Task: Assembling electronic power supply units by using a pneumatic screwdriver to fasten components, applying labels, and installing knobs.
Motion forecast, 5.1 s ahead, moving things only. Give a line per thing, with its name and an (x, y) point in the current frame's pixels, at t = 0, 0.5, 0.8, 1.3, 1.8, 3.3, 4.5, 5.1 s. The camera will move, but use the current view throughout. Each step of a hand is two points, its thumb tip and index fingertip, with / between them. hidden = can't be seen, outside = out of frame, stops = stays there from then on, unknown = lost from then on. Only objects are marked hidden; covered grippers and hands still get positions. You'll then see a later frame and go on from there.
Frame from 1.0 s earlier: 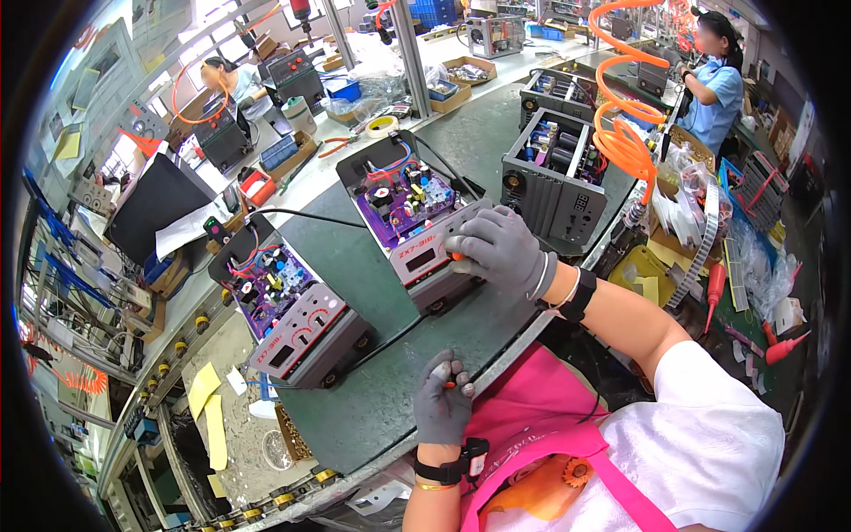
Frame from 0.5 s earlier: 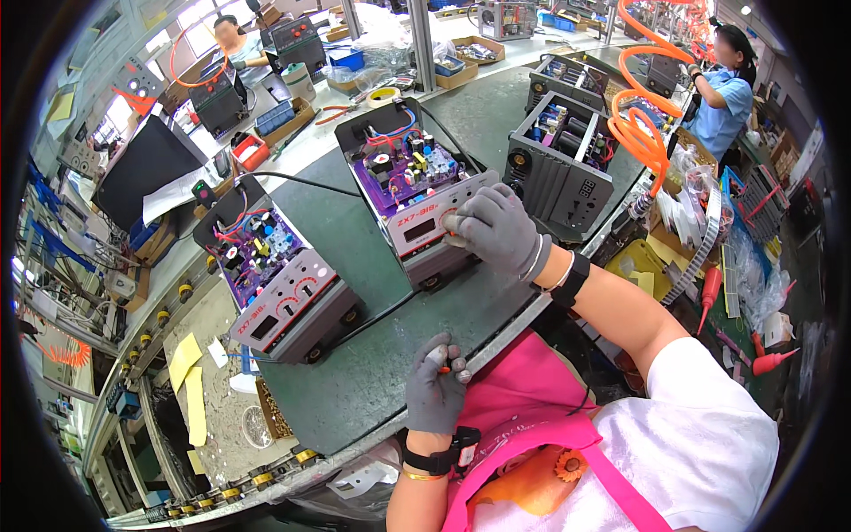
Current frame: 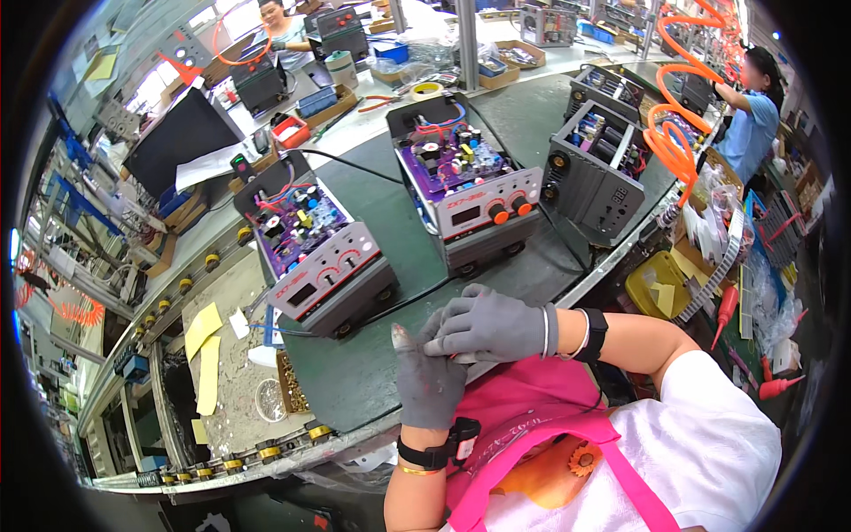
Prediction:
open welder unit with purple circuit board: (315, 253) (315, 253) (309, 249) (313, 246) (313, 246) hidden (319, 256) (298, 251)
orange and black knob: (434, 324) (390, 288) (363, 265) (367, 267) (364, 266) hidden (347, 270) hidden
left hand: (393, 329)/(450, 308) (348, 370)/(359, 355) (315, 335)/(293, 320) (325, 316)/(298, 305) (328, 314)/(298, 304) (412, 365)/(404, 350) (416, 393)/(411, 375) (340, 313)/(306, 300)
right hand: (461, 362)/(432, 348) (366, 270)/(352, 259) (362, 272)/(353, 257) (362, 283)/(362, 260) (357, 284)/(365, 260) (704, 231)/(706, 225) (630, 282)/(628, 258) (339, 283)/(330, 274)

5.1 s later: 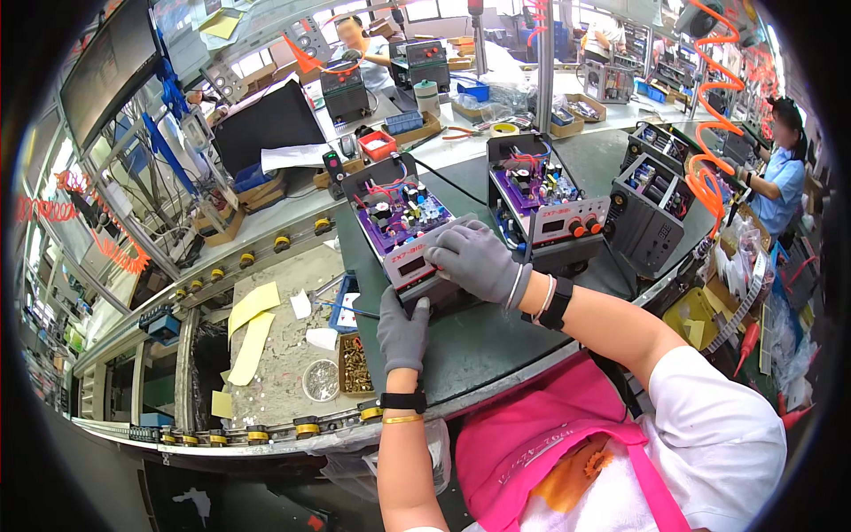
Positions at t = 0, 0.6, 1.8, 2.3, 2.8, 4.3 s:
open welder unit with purple circuit board: (407, 233) (409, 235) (465, 236) (477, 226) (464, 230) (469, 242)
orange and black knob: hidden hidden (459, 294) (487, 280) (451, 270) hidden
left hand: (424, 300)/(392, 284) (427, 298)/(399, 287) (438, 315)/(417, 299) (479, 286)/(424, 276) (467, 272)/(413, 264) (386, 361)/(390, 351)
right hand: (440, 265)/(434, 256) (445, 267)/(439, 259) (477, 293)/(479, 251) (524, 270)/(523, 234) (605, 276)/(600, 272) (606, 276)/(609, 277)

